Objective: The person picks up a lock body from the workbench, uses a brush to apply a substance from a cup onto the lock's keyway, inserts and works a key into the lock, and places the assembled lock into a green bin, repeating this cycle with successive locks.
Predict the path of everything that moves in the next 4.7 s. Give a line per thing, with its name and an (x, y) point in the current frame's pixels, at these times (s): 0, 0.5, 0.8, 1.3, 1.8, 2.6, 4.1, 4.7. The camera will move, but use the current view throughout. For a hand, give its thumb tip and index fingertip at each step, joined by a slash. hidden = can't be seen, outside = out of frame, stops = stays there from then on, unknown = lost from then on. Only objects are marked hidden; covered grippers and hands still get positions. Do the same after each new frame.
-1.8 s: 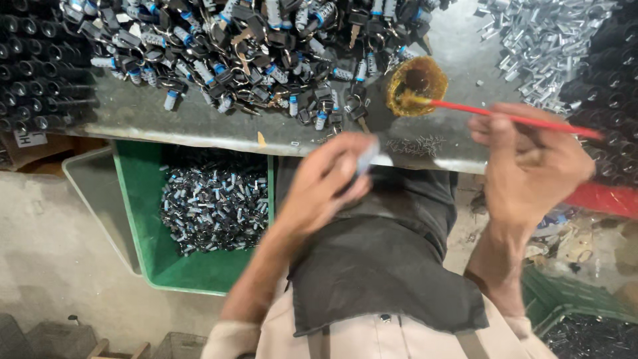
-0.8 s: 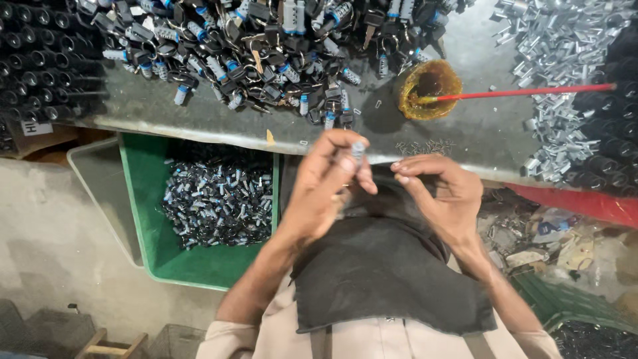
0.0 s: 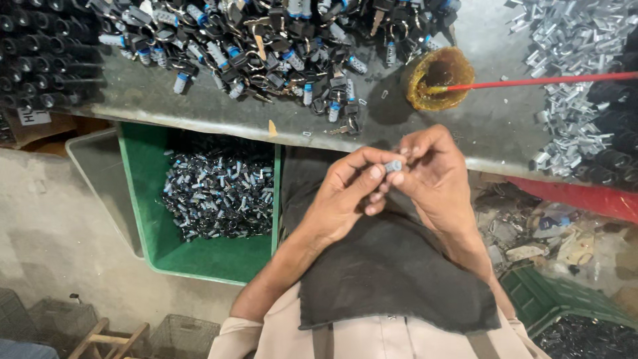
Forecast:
red-handled brush: (528, 82) (524, 103) (532, 121) (533, 87) (533, 87) (533, 87) (525, 130) (517, 51)
grey lock cylinder with key: (392, 168) (405, 107) (405, 111) hidden hidden hidden hidden hidden
grey lock cylinder with key: (356, 65) (356, 65) (356, 65) (356, 65) (365, 104) (380, 164) (405, 107) hidden
left hand: (379, 165)/(395, 165) (389, 115)/(400, 110) (382, 120)/(397, 116) (215, 187)/(215, 179) (359, 73)/(363, 59) (379, 173)/(389, 153) (398, 125)/(394, 114) (359, 60)/(361, 50)
right hand: (394, 180)/(415, 160) (523, 101)/(531, 94) (541, 119)/(539, 120) (416, 165)/(415, 147) (404, 166)/(402, 147) (406, 177)/(416, 171) (532, 127)/(531, 126) (420, 160)/(421, 142)

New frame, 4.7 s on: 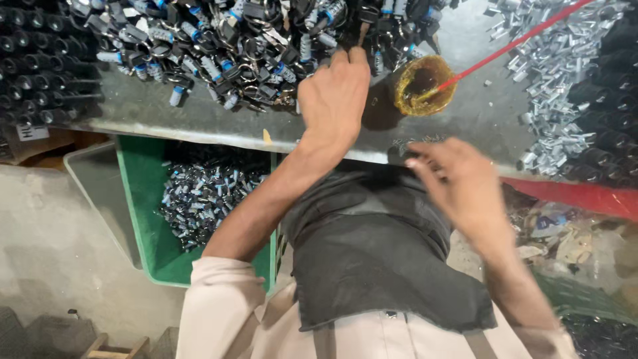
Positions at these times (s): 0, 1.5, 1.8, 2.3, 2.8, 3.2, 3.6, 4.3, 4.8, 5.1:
red-handled brush: (503, 50) (503, 50) (503, 50) (504, 82) (524, 125) (507, 87) stops
grey lock cylinder with key: hidden (381, 166) (383, 171) (399, 117) (401, 117) (289, 180) hidden hidden hidden hidden
left hand: (348, 69)/(350, 60) (370, 172)/(383, 163) (372, 173)/(389, 166) (384, 127)/(394, 116) (383, 127)/(393, 123) (276, 189)/(287, 174) (329, 170)/(327, 158) (348, 54)/(345, 38) (390, 142)/(388, 147) (378, 144)/(371, 149)
right hand: (411, 164)/(412, 147) (391, 176)/(398, 170) (387, 178)/(403, 164) (497, 84)/(501, 78) (523, 115)/(521, 115) (428, 157)/(429, 142) (401, 165)/(392, 151) (395, 162)/(397, 156) (400, 147)/(406, 142) (388, 157)/(391, 151)

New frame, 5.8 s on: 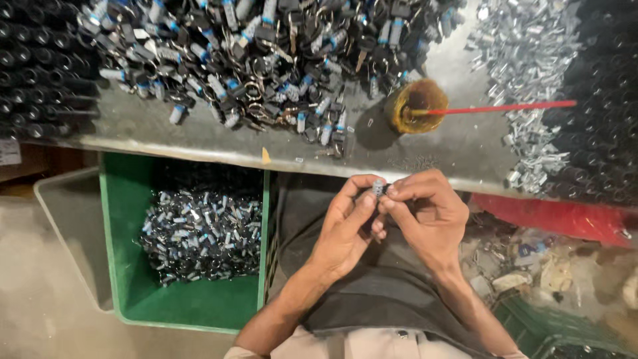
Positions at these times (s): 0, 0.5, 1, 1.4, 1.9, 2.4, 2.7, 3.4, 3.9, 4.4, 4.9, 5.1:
red-handled brush: (493, 109) (493, 109) (493, 109) (494, 116) (515, 146) (483, 124) (483, 124) (483, 124) (483, 124) (483, 124) (487, 126) (499, 143)
grey lock cylinder with key: (378, 188) (377, 200) (376, 201) (382, 172) (394, 156) hidden hidden hidden hidden hidden hidden hidden
grey lock cylinder with key: (341, 122) (341, 122) (341, 122) (341, 122) (341, 122) (341, 122) (350, 146) (366, 193) (371, 199) (376, 204) (382, 161) (384, 142)
left hand: (372, 197)/(378, 185) (369, 208)/(378, 199) (366, 206)/(378, 197) (370, 181)/(376, 173) (375, 164)/(390, 161) (306, 180)/(299, 177) (336, 143)/(337, 133) (361, 201)/(367, 188) (362, 205)/(373, 196) (366, 209)/(378, 201) (369, 168)/(374, 162) (367, 154)/(380, 150)
right hand: (392, 200)/(399, 195) (388, 210)/(397, 205) (384, 213)/(395, 206) (469, 142)/(493, 125) (523, 149)/(516, 148) (370, 201)/(367, 174) (363, 202)/(362, 169) (376, 204)/(385, 200) (379, 212)/(385, 205) (386, 215)/(392, 207) (474, 156)/(490, 134) (518, 147)/(517, 143)

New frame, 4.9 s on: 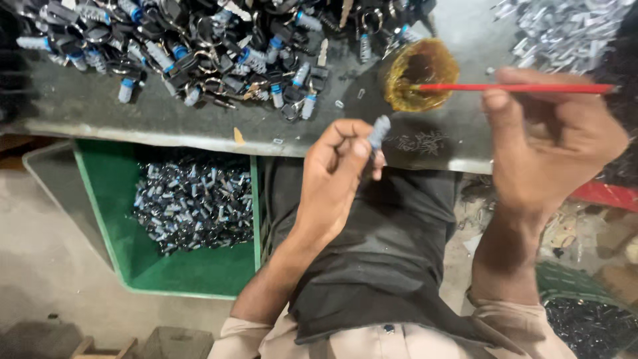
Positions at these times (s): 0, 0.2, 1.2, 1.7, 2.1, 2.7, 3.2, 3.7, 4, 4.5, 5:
red-handled brush: (513, 88) (526, 109) (508, 110) (508, 110) (508, 110) (508, 110) (508, 110) (508, 110) (508, 110) (514, 127) (511, 112)
grey lock cylinder with key: (378, 133) (382, 107) hidden hidden hidden hidden hidden hidden hidden hidden hidden
grey lock cylinder with key: (308, 106) (308, 106) (320, 100) (284, 149) (342, 165) (361, 158) (356, 150) (365, 166) (363, 159) (377, 111) hidden
left hand: (363, 141)/(369, 133) (361, 123)/(377, 117) (326, 115)/(308, 103) (268, 136)/(288, 154) (358, 168)/(359, 173) (371, 163)/(366, 161) (358, 157)/(372, 134) (358, 176)/(369, 159) (353, 176)/(363, 152) (358, 124)/(373, 120) (236, 184)/(230, 174)
right hand: (492, 125)/(516, 96) (549, 112)/(550, 106) (386, 172)/(372, 148) (372, 173)/(372, 146) (383, 183)/(386, 173) (384, 174)/(388, 167) (388, 166)/(395, 163) (377, 177)/(384, 170) (426, 163)/(468, 125) (541, 125)/(532, 125) (378, 169)/(378, 141)

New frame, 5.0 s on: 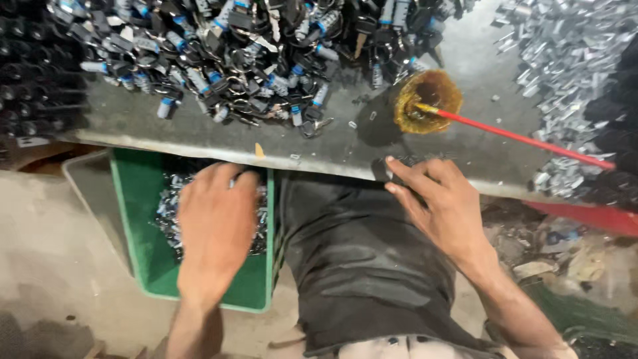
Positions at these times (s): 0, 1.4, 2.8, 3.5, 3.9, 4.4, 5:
red-handled brush: (513, 136) (513, 136) (513, 136) (530, 145) (544, 148) (524, 107) (524, 107)
grey lock cylinder with key: (320, 95) (388, 198) (378, 192) (388, 130) (395, 138) hidden hidden
left hand: (255, 196)/(251, 187) (374, 193)/(393, 195) (368, 198)/(379, 187) (371, 136)/(383, 131) (374, 143)/(392, 139) (277, 162)/(287, 138) (237, 77)/(257, 58)
right hand: (390, 188)/(390, 161) (392, 209)/(412, 197) (384, 202)/(395, 197) (536, 147)/(537, 140) (543, 141)/(544, 136) (389, 175)/(392, 144) (401, 184)/(400, 175)

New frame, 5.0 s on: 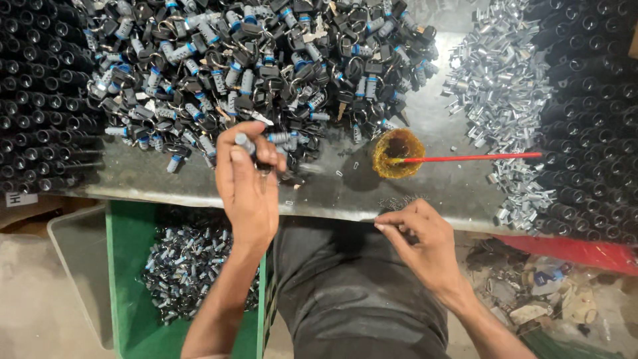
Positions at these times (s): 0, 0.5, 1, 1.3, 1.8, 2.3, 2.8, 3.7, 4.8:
red-handled brush: (466, 158) (466, 158) (466, 158) (466, 158) (466, 158) (466, 158) (482, 179) (469, 170) (469, 170)
grey lock cylinder with key: (244, 143) (339, 223) (347, 209) (357, 198) (358, 214) (371, 231) (370, 177) hidden hidden
grey lock cylinder with key: hidden (292, 178) (292, 178) (292, 178) (292, 178) (292, 178) (292, 178) hidden (335, 192)
left hand: (241, 141)/(257, 126) (365, 229)/(364, 226) (358, 211)/(355, 214) (366, 196)/(357, 199) (355, 219)/(363, 208) (360, 229)/(376, 221) (356, 185)/(368, 182) (312, 192)/(302, 179) (323, 194)/(331, 182)
right hand: (383, 227)/(381, 219) (376, 229)/(381, 223) (371, 220)/(374, 211) (375, 211)/(379, 206) (370, 225)/(375, 219) (377, 236)/(391, 211) (495, 179)/(491, 178) (360, 226)/(361, 193) (357, 225)/(363, 219)

